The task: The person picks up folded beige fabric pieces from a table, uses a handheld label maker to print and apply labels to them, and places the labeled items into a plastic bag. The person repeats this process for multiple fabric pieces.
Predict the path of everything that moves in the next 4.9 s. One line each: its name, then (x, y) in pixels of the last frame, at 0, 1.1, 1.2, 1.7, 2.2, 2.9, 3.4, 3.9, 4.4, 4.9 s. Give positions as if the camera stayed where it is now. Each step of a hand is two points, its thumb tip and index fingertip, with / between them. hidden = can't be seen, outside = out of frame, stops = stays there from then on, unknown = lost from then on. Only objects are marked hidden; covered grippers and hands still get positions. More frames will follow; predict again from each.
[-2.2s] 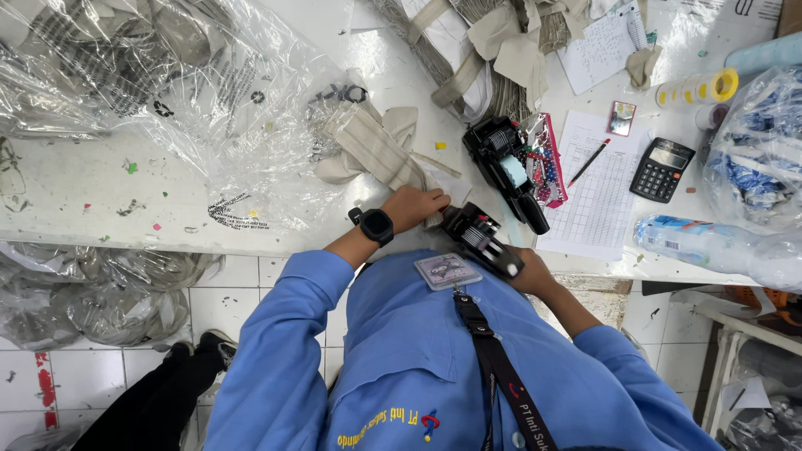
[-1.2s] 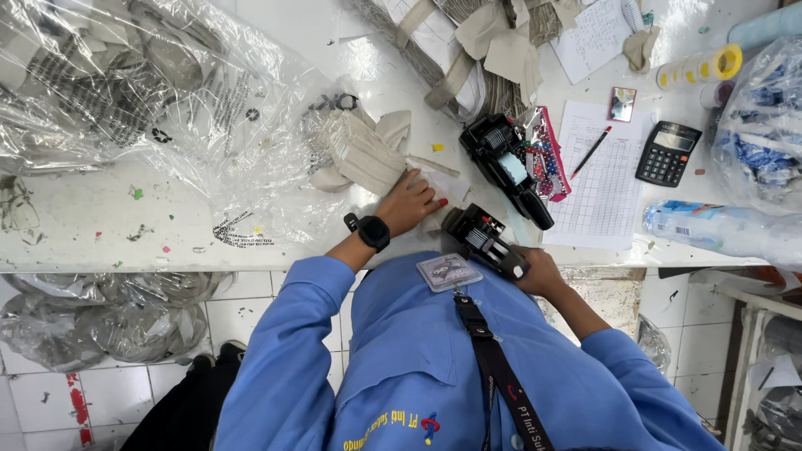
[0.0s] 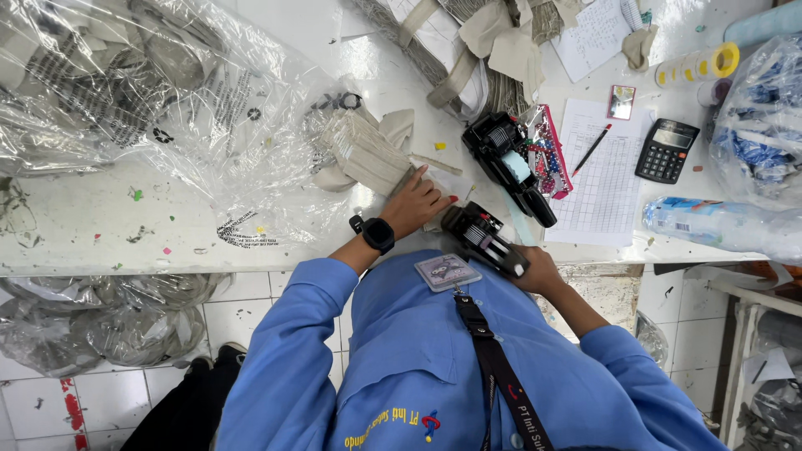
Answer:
black handheld label gun: (482, 238) (491, 241) (484, 237) (496, 245) (491, 243) (503, 241) (490, 238) (486, 245) (498, 248) (485, 237)
left hand: (443, 202)/(438, 203) (444, 200)/(435, 205) (442, 200)/(438, 203) (442, 203)/(434, 205) (438, 202)/(433, 204) (344, 167)/(353, 166) (438, 198)/(434, 202) (439, 199)/(436, 202) (442, 205)/(435, 208) (434, 202)/(442, 199)
right hand: (505, 274)/(507, 255) (497, 270)/(509, 269) (500, 272)/(514, 268) (506, 277)/(508, 265) (511, 279)/(519, 266) (511, 282)/(525, 281) (505, 277)/(519, 262) (506, 282)/(511, 267) (505, 278)/(514, 270) (502, 274)/(517, 264)

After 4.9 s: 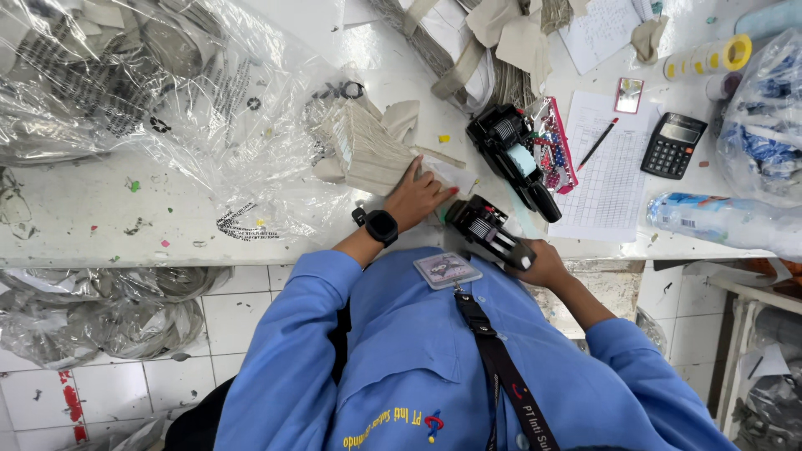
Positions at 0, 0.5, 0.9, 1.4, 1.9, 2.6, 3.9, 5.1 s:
black handheld label gun: (487, 231) (496, 236) (483, 231) (499, 237) (487, 237) (495, 241) (514, 230) (511, 219)
right hand: (504, 269)/(519, 258) (505, 269)/(510, 250) (501, 267)/(508, 255) (516, 274)/(520, 254) (504, 274)/(514, 262) (510, 282)/(521, 268) (517, 272)/(529, 267) (464, 216)/(457, 209)

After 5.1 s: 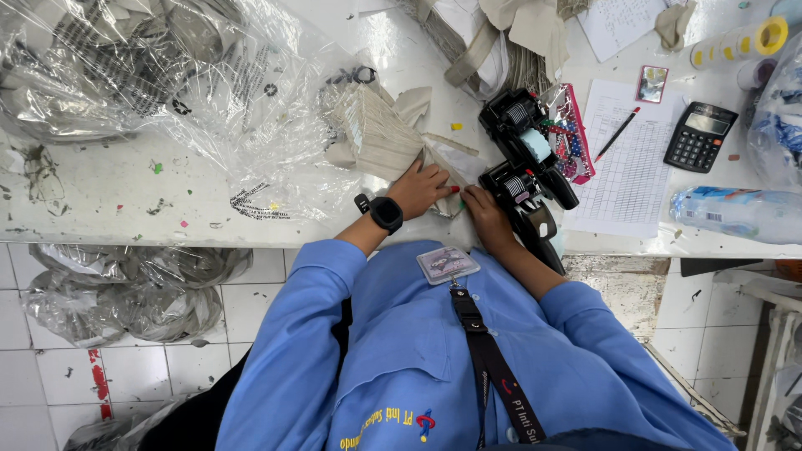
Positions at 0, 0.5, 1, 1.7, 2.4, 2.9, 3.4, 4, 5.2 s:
black handheld label gun: (520, 207) (520, 207) (520, 207) (520, 207) (517, 206) (506, 243) (509, 248) stops
bundle of beige fabric pieces: (393, 145) (394, 144) (396, 144) (391, 142) (409, 165) stops
left hand: (439, 193)/(445, 190) (449, 182)/(448, 186) (415, 142)/(415, 139) (451, 184)/(457, 176) (467, 210)/(466, 210) (467, 208)/(466, 211) (465, 204)/(462, 206) stops
right hand: (469, 202)/(462, 194) (485, 217)/(479, 216) (461, 201)/(460, 200) (460, 205)/(460, 201) (509, 243)/(529, 236) (519, 280)/(530, 273) (524, 287)/(532, 274) (522, 283)/(534, 277) (528, 284)/(539, 276)

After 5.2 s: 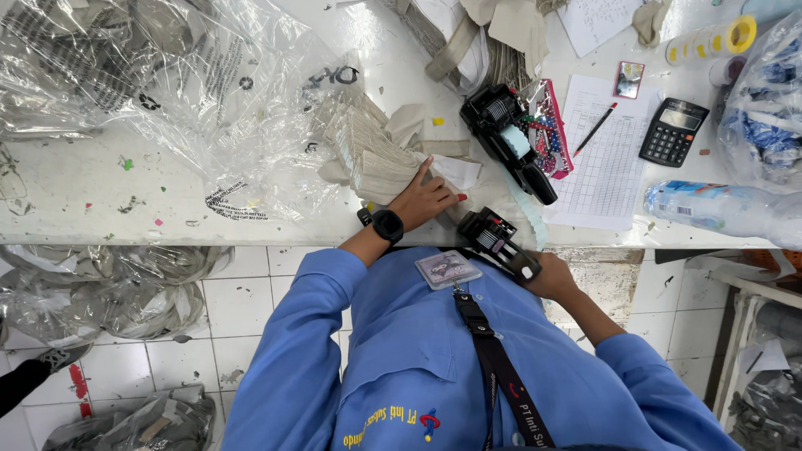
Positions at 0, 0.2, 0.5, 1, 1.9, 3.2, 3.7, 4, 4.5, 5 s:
black handheld label gun: (496, 243) (520, 239) (512, 206) (513, 210) (513, 210) (486, 252) (487, 246) (476, 236) (488, 247) (491, 246)
left hand: (449, 197)/(447, 199) (449, 200)/(443, 203) (441, 203)/(441, 203) (432, 203)/(433, 205) (435, 198)/(435, 198) (436, 202)/(434, 201) (435, 197)/(434, 199) (430, 205)/(437, 196) (434, 198)/(433, 198) (437, 197)/(434, 197)
right hand: (510, 277)/(520, 268) (530, 277)/(543, 276) (508, 240)/(541, 215) (457, 214)/(456, 209) (448, 212)/(461, 197) (498, 291)/(509, 279) (495, 284)/(508, 271) (486, 273)/(498, 264) (502, 286)/(513, 273) (501, 286)/(510, 268)

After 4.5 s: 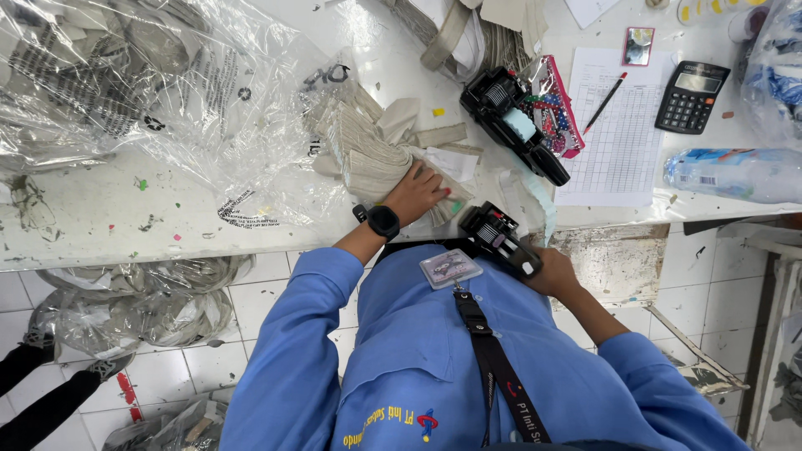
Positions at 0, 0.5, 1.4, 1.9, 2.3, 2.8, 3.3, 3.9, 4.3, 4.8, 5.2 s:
black handheld label gun: (499, 238) (501, 237) (493, 231) (503, 230) (510, 244) (500, 225) (526, 238) (521, 206) (579, 254) (552, 176) (537, 165)
left hand: (439, 193)/(438, 193) (442, 191)/(438, 192) (436, 205)/(447, 194) (444, 198)/(445, 197) (447, 191)/(440, 197) (445, 192)/(440, 197) (445, 190)/(437, 195) (479, 236)/(470, 195) (557, 301)/(551, 201) (558, 203)/(529, 129) (545, 206)/(513, 120)
right hand: (515, 276)/(527, 262) (515, 276)/(523, 257) (505, 272)/(515, 250) (510, 269)/(520, 261) (525, 284)/(533, 269) (506, 264)/(518, 257) (535, 279)/(550, 272) (531, 261)/(545, 199) (660, 246)/(661, 166) (627, 170)/(587, 166) (603, 152)/(575, 166)

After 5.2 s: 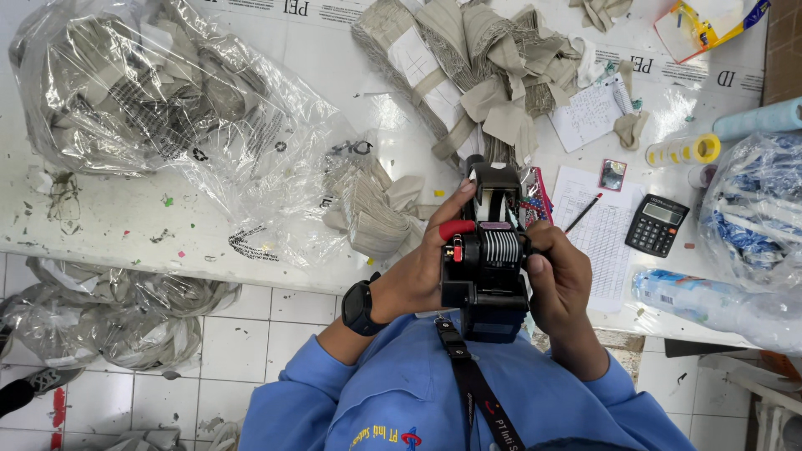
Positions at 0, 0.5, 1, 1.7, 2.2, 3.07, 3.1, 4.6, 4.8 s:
black handheld label gun: (491, 257) (526, 301) (474, 270) (480, 229) (495, 260) (487, 279) (487, 278) (492, 271) (491, 274)
left hand: (494, 289)/(475, 222) (517, 350)/(519, 251) (488, 316)/(471, 226) (491, 275)/(464, 195) (503, 298)/(477, 228) (492, 312)/(471, 246) (493, 311)/(471, 246) (492, 305)/(474, 235) (495, 316)/(476, 238)
right hand: (538, 257)/(522, 264) (579, 315)/(551, 301) (629, 203)/(592, 213) (545, 191)/(513, 200) (545, 256)/(526, 269) (544, 279)/(532, 290) (541, 278)/(529, 293) (542, 278)/(520, 267) (544, 278)/(524, 283)

